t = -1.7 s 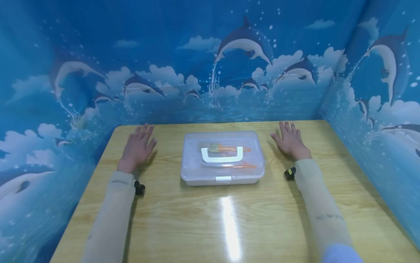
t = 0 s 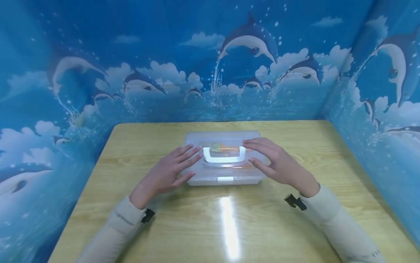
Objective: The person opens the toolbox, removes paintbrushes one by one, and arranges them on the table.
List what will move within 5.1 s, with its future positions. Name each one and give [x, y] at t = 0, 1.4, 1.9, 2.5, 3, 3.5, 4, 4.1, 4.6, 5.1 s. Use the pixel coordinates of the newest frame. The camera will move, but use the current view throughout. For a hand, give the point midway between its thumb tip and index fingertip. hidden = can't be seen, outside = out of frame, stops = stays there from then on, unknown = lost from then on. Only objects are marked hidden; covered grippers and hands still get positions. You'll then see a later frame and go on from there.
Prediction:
right hand: [244, 152] [225, 201] [229, 190] [228, 185] [227, 183] [226, 183] [227, 185] [227, 186] [228, 191] [228, 194]

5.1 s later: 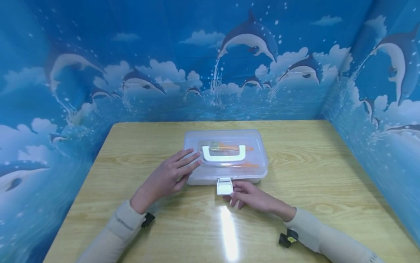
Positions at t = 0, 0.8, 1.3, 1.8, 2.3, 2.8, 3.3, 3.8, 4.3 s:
right hand: [228, 194] [231, 195] [232, 194] [246, 174] [251, 167] stops

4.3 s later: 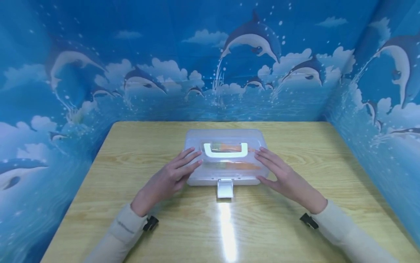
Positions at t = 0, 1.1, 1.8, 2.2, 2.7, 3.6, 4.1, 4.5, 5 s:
left hand: [195, 168] [191, 178] [184, 186] [182, 188] [183, 193] [181, 196] stops
right hand: [255, 168] [257, 160] [258, 156] [258, 155] [260, 152] [260, 146] [259, 139] [259, 133] [259, 127]

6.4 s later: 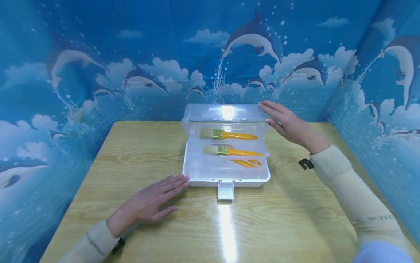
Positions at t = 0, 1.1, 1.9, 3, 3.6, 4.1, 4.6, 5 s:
right hand: [262, 114] [257, 100] [256, 95] [260, 97] [257, 96] [256, 95] [254, 97] [253, 97]

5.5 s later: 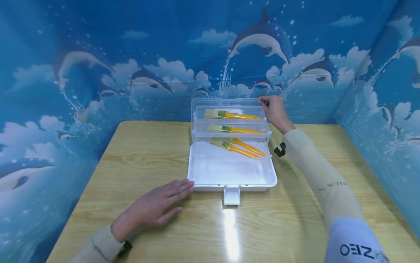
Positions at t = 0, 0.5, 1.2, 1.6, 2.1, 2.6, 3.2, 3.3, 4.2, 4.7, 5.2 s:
right hand: [258, 100] [258, 102] [257, 105] [256, 109] [257, 114] [257, 118] [255, 119] [255, 119] [263, 120] [271, 129] [269, 138]

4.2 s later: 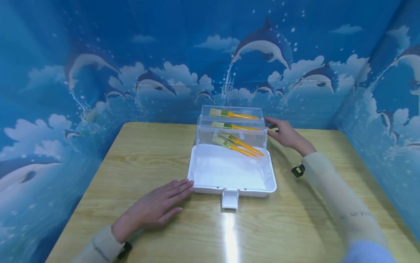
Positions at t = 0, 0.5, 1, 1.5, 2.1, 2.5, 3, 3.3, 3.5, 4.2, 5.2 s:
right hand: [264, 123] [272, 132] [270, 140] [262, 147] [249, 150] [243, 148] [241, 149] [240, 152] [240, 151] [237, 151] [234, 152]

